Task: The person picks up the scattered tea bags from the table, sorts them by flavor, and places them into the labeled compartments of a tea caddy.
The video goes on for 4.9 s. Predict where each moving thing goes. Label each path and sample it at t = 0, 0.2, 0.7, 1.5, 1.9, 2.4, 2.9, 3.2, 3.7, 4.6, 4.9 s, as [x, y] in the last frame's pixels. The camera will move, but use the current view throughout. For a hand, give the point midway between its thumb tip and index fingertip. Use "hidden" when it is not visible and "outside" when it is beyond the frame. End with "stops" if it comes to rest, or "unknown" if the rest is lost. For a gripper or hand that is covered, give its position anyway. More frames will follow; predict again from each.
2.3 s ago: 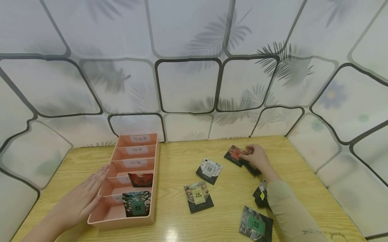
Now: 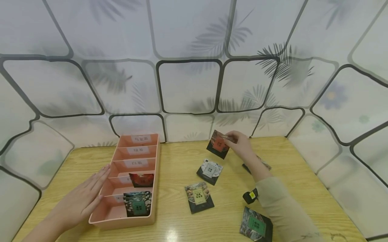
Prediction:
red and black tea bag: [219, 145] [211, 144] [187, 149] [154, 164] [142, 170] [139, 177] [140, 179] [140, 182] stops
right hand: [224, 138] [216, 138] [192, 142] [158, 156] [148, 162] [144, 171] [145, 176] [145, 178] [144, 178] [157, 161] [167, 154]

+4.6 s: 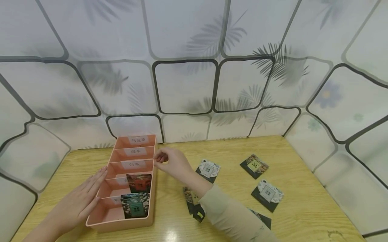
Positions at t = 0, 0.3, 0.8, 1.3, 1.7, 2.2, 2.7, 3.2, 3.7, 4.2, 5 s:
white and black tea bag: [208, 171] [208, 171] [208, 171] [208, 171] [208, 171] [208, 171] [208, 171] [208, 171] [207, 170] [201, 159] [169, 147]
right hand: [155, 162] [164, 154] [185, 147] [201, 146] [209, 151] [213, 160] [211, 165] [211, 169] [212, 165] [206, 151] [174, 138]

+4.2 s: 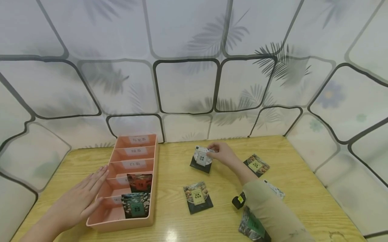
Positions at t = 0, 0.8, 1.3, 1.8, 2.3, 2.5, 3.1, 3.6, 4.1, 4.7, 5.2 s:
white and black tea bag: [202, 159] [170, 147] [148, 149] [138, 156] [142, 165] stops
right hand: [207, 151] [175, 138] [152, 140] [143, 149] [146, 158] [146, 160] [147, 160] [152, 149] [168, 140] [196, 135] [224, 138]

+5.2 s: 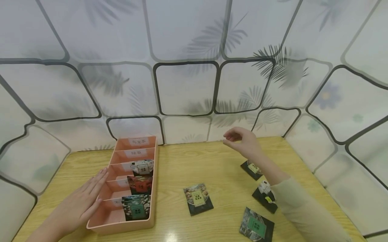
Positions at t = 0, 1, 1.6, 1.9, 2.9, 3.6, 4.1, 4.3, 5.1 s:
white and black tea bag: [266, 196] [266, 196] [266, 196] [266, 196] [269, 196] [267, 195] [258, 181] [248, 176] [211, 161]
right hand: [224, 140] [266, 164] [276, 178] [275, 185] [271, 192] [273, 186] [261, 173] [251, 168] [215, 154]

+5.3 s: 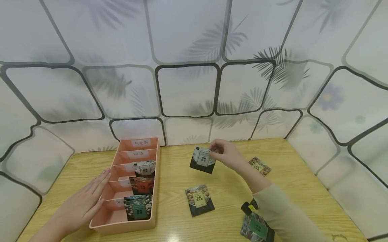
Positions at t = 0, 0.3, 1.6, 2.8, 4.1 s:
white and black tea bag: [203, 160] [191, 157] [149, 152] [143, 170] [143, 170]
right hand: [208, 152] [196, 149] [154, 144] [146, 163] [154, 156]

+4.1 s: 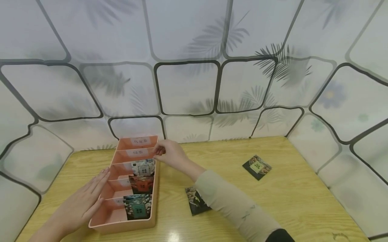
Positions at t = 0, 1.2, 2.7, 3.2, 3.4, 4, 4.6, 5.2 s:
green and black tea bag: [259, 227] [259, 227] [259, 227] [259, 227] [259, 227] [258, 226] [259, 224] [255, 218]
right hand: [154, 155] [197, 148] [257, 187] [256, 206] [255, 208] [250, 218] [251, 214] [248, 200]

